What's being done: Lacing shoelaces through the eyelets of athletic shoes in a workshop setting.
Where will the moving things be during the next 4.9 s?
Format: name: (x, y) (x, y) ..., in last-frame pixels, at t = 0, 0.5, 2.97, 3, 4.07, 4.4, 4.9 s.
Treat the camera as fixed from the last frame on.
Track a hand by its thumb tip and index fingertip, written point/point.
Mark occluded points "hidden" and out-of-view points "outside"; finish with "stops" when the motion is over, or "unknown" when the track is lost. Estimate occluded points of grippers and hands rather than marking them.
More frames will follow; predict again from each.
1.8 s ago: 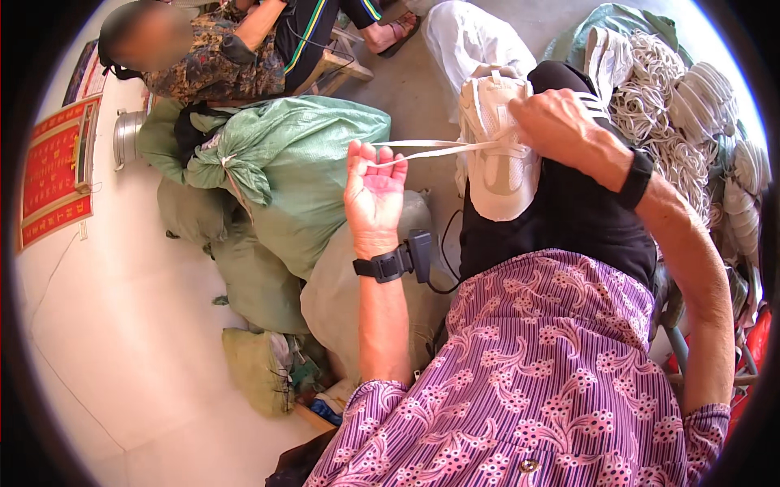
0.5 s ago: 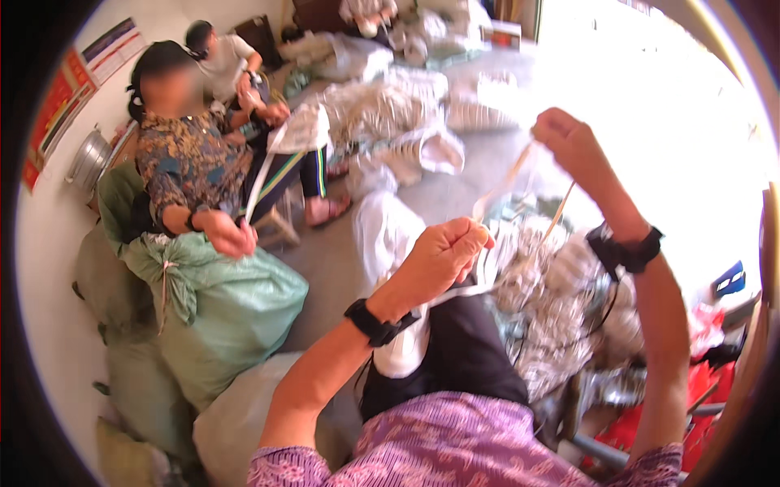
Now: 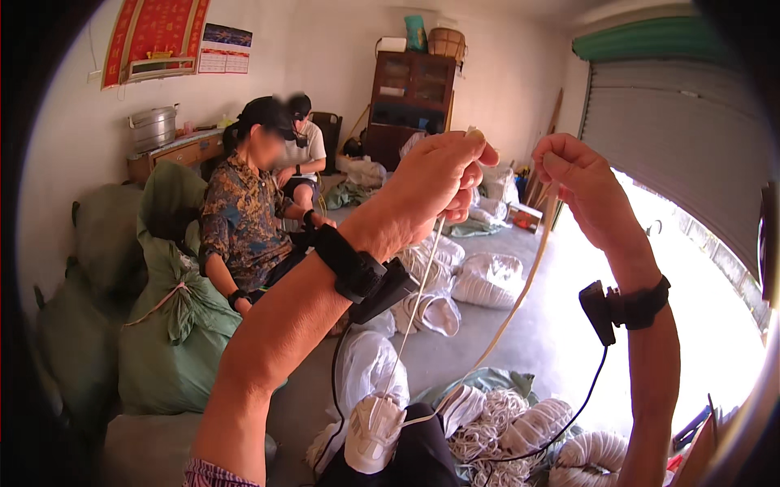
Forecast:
flat white shoelace: (469, 347) (440, 245) (381, 442) (387, 442) (372, 430) stops
left hand: (483, 135)/(494, 164) (495, 8)/(512, 41) (192, 276)/(206, 280) (177, 276)/(190, 279) (272, 369)/(280, 373) (319, 394)/(326, 395) (365, 416)/(364, 420)
right hand: (544, 153)/(535, 157) outside (582, 369)/(584, 365) (582, 369)/(584, 365) (403, 435)/(405, 436) (400, 436)/(403, 436) (395, 429)/(393, 422)

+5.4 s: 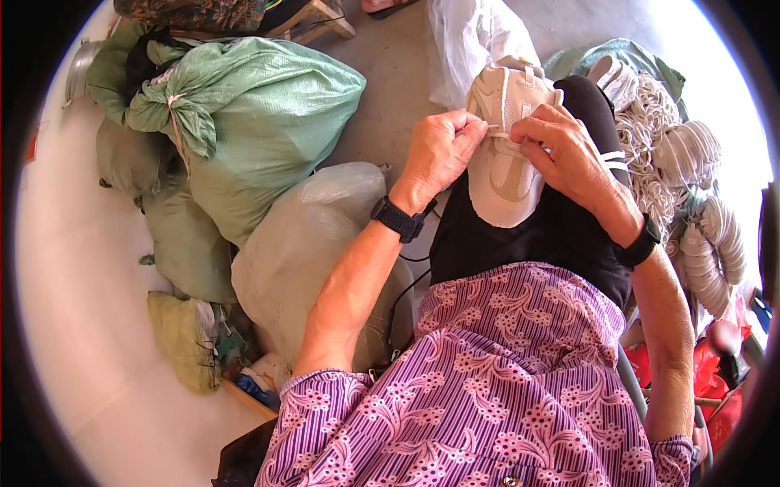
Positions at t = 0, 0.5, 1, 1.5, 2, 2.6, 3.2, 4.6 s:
flat white shoelace: (503, 133) (514, 140) (504, 143) (505, 141) (516, 130) (543, 126) (544, 127) (552, 138)
left hand: (489, 124)/(482, 128) (504, 121)/(488, 127) (489, 129)/(494, 143) (493, 127)/(493, 142) (474, 89)/(468, 91) (539, 132)/(535, 142) (524, 140)/(525, 146) (543, 84)/(534, 84)
right hand: (529, 142)/(520, 135) (532, 138)/(525, 133) (507, 123)/(502, 119) (509, 124)/(508, 118) (574, 119)/(576, 113) (552, 149)/(553, 136) (553, 157)/(557, 143) (586, 86)/(576, 74)

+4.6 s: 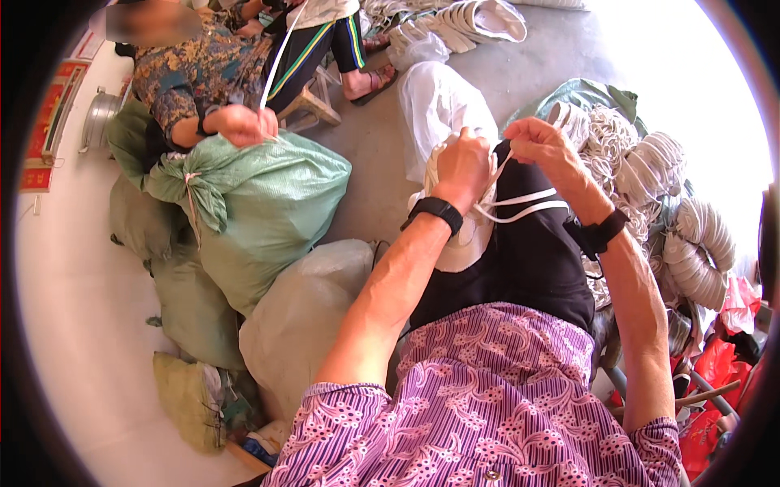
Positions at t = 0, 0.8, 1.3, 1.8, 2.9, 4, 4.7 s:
flat white shoelace: (497, 197) (484, 199) (488, 202) (485, 202) (482, 203) (490, 182) (472, 201)
left hand: (485, 151)/(479, 153) (475, 135)/(478, 127) (484, 136)/(484, 131) (487, 136)/(480, 130) (479, 151)/(463, 142) (461, 199)/(448, 179) (445, 197)/(442, 191)
right hand: (514, 145)/(507, 136) (483, 117)/(478, 105) (485, 120)/(482, 108) (491, 121)/(474, 135) (486, 121)/(472, 136) (534, 54)/(526, 43) (488, 171)/(485, 165)

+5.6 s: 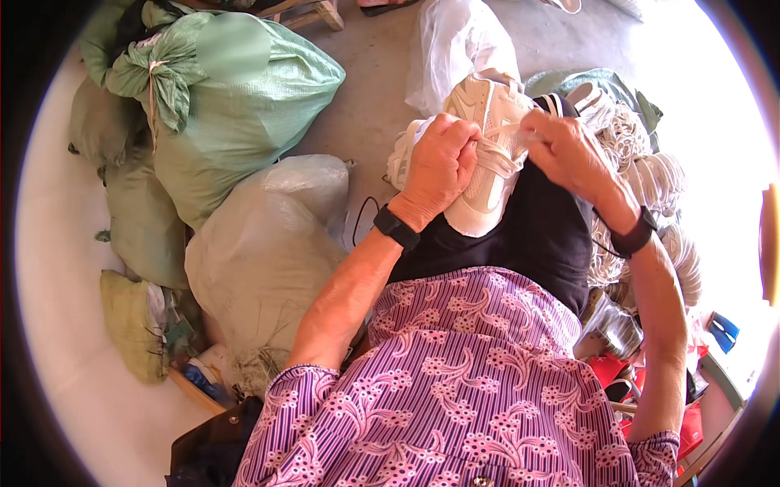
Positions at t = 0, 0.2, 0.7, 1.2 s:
flat white shoelace: (500, 149) (504, 145) (523, 133) (514, 139)
left hand: (468, 142)/(475, 134) (469, 138)/(475, 132) (512, 149)/(507, 149) (510, 166)/(505, 159)
right hand: (534, 136)/(533, 127) (525, 161)/(526, 155) (523, 154)/(526, 153) (541, 126)/(544, 131)

